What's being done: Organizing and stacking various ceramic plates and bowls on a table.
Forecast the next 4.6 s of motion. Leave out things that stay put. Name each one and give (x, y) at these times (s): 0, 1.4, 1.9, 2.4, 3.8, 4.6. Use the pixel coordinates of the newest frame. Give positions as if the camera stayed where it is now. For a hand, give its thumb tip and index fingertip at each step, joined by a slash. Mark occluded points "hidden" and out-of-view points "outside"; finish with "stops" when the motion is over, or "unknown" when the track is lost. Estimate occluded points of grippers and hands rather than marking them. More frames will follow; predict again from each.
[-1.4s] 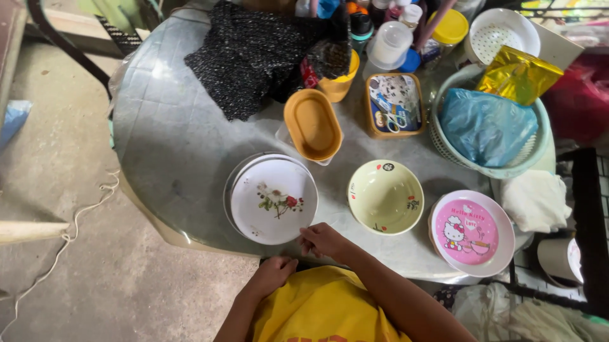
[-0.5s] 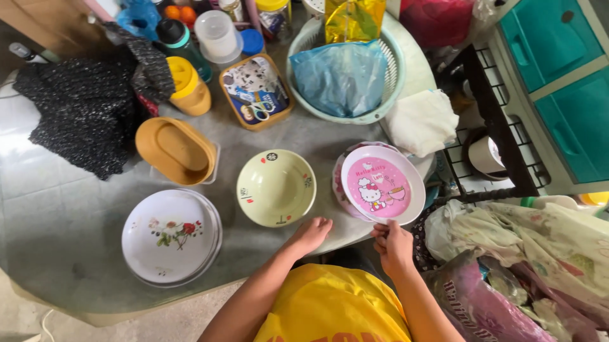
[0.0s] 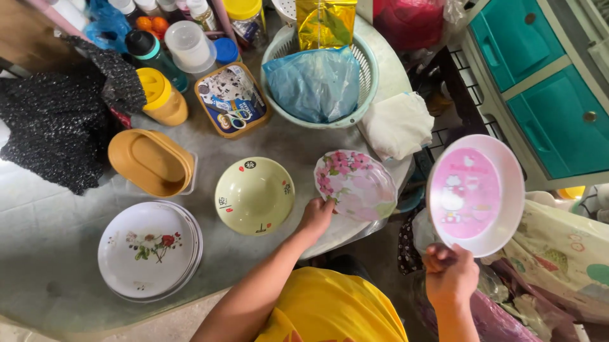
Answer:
pink Hello Kitty plate: (475, 196) (100, 260) stops
scalloped pink floral plate: (356, 185) (126, 273) (146, 246) (146, 246) (146, 246) (151, 248)
pale green bowl: (255, 196) (255, 196) (259, 196) (328, 189) hidden hidden
pale green bowl: hidden hidden hidden (262, 194) (356, 173) (356, 173)
left hand: (334, 199)/(336, 211) (121, 315)/(133, 327) (200, 299)/(200, 322) (261, 225)/(270, 238) (309, 216)/(314, 225) (156, 304)/(177, 304)
right hand: (454, 245)/(446, 255) (209, 249)/(211, 267) (272, 226)/(264, 235) (358, 208)/(355, 228) (341, 240)/(342, 252) (197, 243)/(208, 257)

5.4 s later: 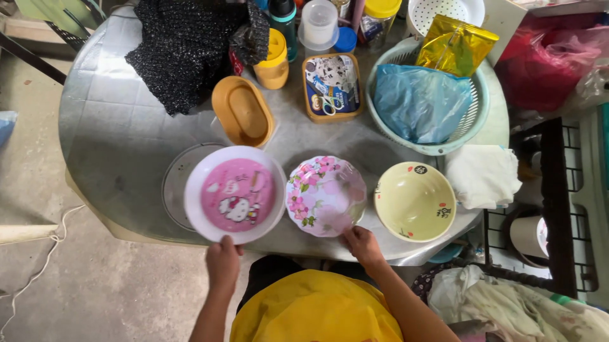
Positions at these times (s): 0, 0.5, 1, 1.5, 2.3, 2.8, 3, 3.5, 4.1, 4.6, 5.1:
pink Hello Kitty plate: (235, 195) (328, 191) (328, 198) (328, 198) (328, 198) hidden hidden hidden hidden hidden hidden
white plate with red rose print: (183, 185) (183, 185) (183, 185) (187, 191) (247, 202) (324, 203) (334, 200) (344, 197) hidden hidden hidden
white plate with red rose print: hidden hidden hidden hidden (200, 189) (209, 187) (217, 193) (301, 200) (341, 200) stops
white plate with red rose print: hidden hidden hidden hidden hidden hidden hidden (212, 189) (212, 189) (205, 192) (250, 200)
left hand: (228, 237)/(241, 248) (305, 217)/(311, 235) (265, 250)/(272, 263) (194, 233)/(207, 245) (228, 232)/(235, 247) (222, 219)/(235, 222) (234, 222)/(243, 225) (299, 236)/(307, 246) (285, 256)/(290, 257) (199, 233)/(208, 246) (191, 224)/(187, 234)
right hand: (348, 226)/(344, 240) (354, 235)/(349, 239) (243, 212)/(256, 225) (243, 209)/(244, 221) (280, 216)/(277, 232) (345, 224)/(339, 239) (353, 226)/(350, 244) (343, 248)/(337, 259) (259, 227)/(265, 226) (243, 214)/(241, 230) (290, 232)/(285, 251)

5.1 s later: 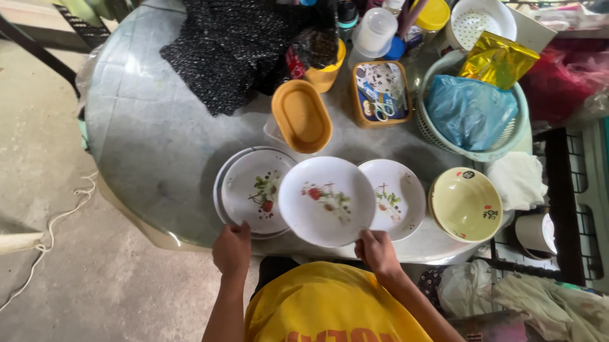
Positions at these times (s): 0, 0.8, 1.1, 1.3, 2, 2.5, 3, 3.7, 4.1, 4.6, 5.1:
pale green bowl: hidden hidden hidden hidden hidden hidden hidden outside outside (481, 211) (385, 178)
pale green bowl: (466, 204) (466, 204) (466, 204) (466, 204) (466, 204) (466, 204) (466, 204) (482, 205) (421, 195) (279, 194) (257, 188)
white plate with red rose print: (326, 201) (393, 199) (422, 199) hidden hidden hidden hidden hidden hidden hidden hidden
white plate with red rose print: (261, 192) (334, 192) (381, 199) (393, 197) stops
large plate with green leaf design: hidden (264, 186) (264, 186) (264, 186) (262, 190) (346, 197) (394, 198) hidden hidden hidden hidden
large white plate with red marks: hidden hidden hidden hidden hidden (256, 185) (326, 193) (387, 198) stops
left hand: (249, 225)/(242, 236) (296, 222)/(298, 236) (344, 210)/(339, 217) (361, 230)/(355, 238) (246, 254)/(250, 267) (235, 213)/(236, 232) (276, 225)/(277, 242) (372, 235)/(353, 257) (386, 214)/(385, 232) (270, 224)/(276, 237) (298, 252)/(296, 250)
right hand: (363, 232)/(361, 252) (409, 234)/(401, 247) (424, 236)/(414, 252) (408, 239)/(402, 251) (296, 212)/(295, 226) (375, 238)/(366, 252) (408, 237)/(395, 247) (467, 234)/(460, 237) (440, 235)/(429, 259) (456, 231)/(446, 224) (386, 215)/(378, 220)

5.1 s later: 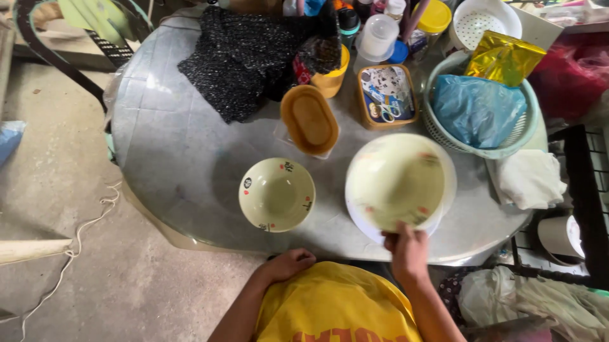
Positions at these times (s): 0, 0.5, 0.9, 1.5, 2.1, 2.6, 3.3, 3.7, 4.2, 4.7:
pale green bowl: (398, 183) (282, 199) (289, 198) stops
white plate with red rose print: (410, 207) (410, 207) (410, 207) (410, 207) (410, 207) (410, 207) (410, 207) (405, 207) (381, 200) (402, 216)
large plate with green leaf design: hidden hidden hidden hidden (389, 195) (423, 203) (493, 231) (485, 232) stops
large white plate with red marks: (398, 201) (398, 201) (398, 201) (411, 204) (479, 219) (491, 231) (446, 200) hidden hidden hidden
left hand: (314, 259)/(312, 257) (283, 271)/(286, 269) (307, 262)/(310, 263) (367, 220)/(353, 227) (368, 222)/(352, 237) (377, 219)/(373, 238) (448, 251)/(443, 265) (381, 255)/(379, 263) (332, 242)/(334, 244) (336, 224)/(337, 238)
right hand: (401, 224)/(394, 229) (307, 218)/(303, 227) (306, 222)/(304, 234) (426, 233)/(433, 250) (506, 258)/(493, 263) (487, 269)/(474, 278) (500, 306)/(488, 302) (425, 229)/(421, 232) (393, 227)/(395, 223) (426, 240)/(415, 244)

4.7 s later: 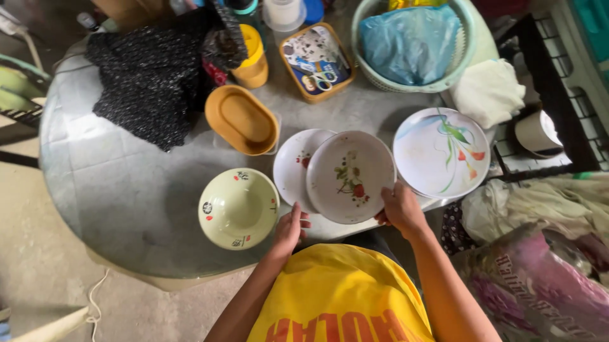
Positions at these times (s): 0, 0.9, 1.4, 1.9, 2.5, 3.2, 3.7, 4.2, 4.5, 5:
white plate with red rose print: hidden hidden hidden hidden hidden (318, 174) (390, 156) (437, 149) (441, 143) (441, 143)
white plate with red rose print: hidden (329, 169) (329, 169) (329, 169) (328, 171) (455, 146) (449, 147) hidden hidden hidden
white plate with red rose print: (300, 168) (374, 155) (431, 153) (441, 144) (441, 144) hidden hidden hidden hidden hidden
white plate with red rose print: (351, 177) (438, 146) hidden hidden hidden hidden hidden hidden hidden hidden
left hand: (299, 207)/(307, 219) (359, 190)/(364, 204) (408, 177)/(408, 193) (348, 210)/(342, 234) (287, 213)/(296, 228) (312, 211)/(312, 217) (376, 189)/(378, 195) (412, 174)/(411, 193) (359, 208)/(356, 225) (302, 225)/(309, 236)
right hand: (383, 189)/(376, 196) (463, 194)/(449, 196) (478, 219)/(458, 225) (370, 190)/(372, 196) (363, 188)/(361, 208) (463, 182)/(452, 191) (456, 185)/(442, 197) (446, 202)/(437, 212) (382, 201)/(382, 202) (355, 185)/(355, 198)

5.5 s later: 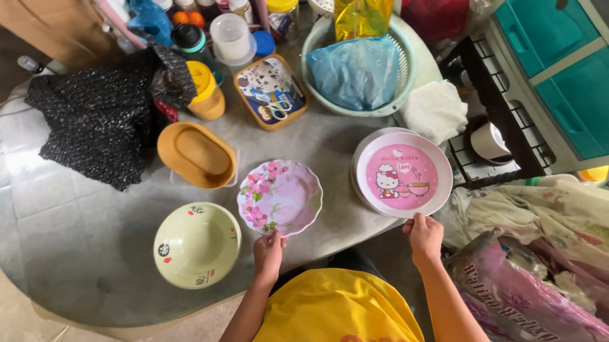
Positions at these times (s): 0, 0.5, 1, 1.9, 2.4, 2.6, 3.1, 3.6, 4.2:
pink Hello Kitty plate: (403, 175) (431, 161) (431, 161) (431, 161) (431, 161) (431, 161) (431, 161) (431, 161) (399, 160)
scalloped pink floral plate: (280, 198) (375, 165) (401, 168) (401, 168) (401, 168) (401, 168) (399, 165) (337, 168) (207, 240)
pale green bowl: (197, 245) (197, 245) (197, 245) (208, 242) (294, 184) (304, 178) hidden hidden hidden
pale green bowl: hidden hidden hidden hidden (202, 249) (238, 228) (313, 176) (295, 182) (295, 182)
left hand: (277, 231)/(286, 242) (358, 197)/(359, 214) (374, 206)/(377, 214) (202, 295)/(212, 289) (206, 278)/(222, 280) (229, 260)/(245, 268) (295, 201)/(307, 213) (318, 207)/(327, 225) (217, 271)/(236, 279)
right hand: (417, 213)/(408, 223) (422, 213)/(413, 224) (398, 245)/(394, 250) (247, 234)/(255, 245) (322, 202)/(319, 220) (329, 196)/(327, 213) (389, 197)/(373, 201) (357, 209)/(346, 222) (382, 187)/(372, 185)

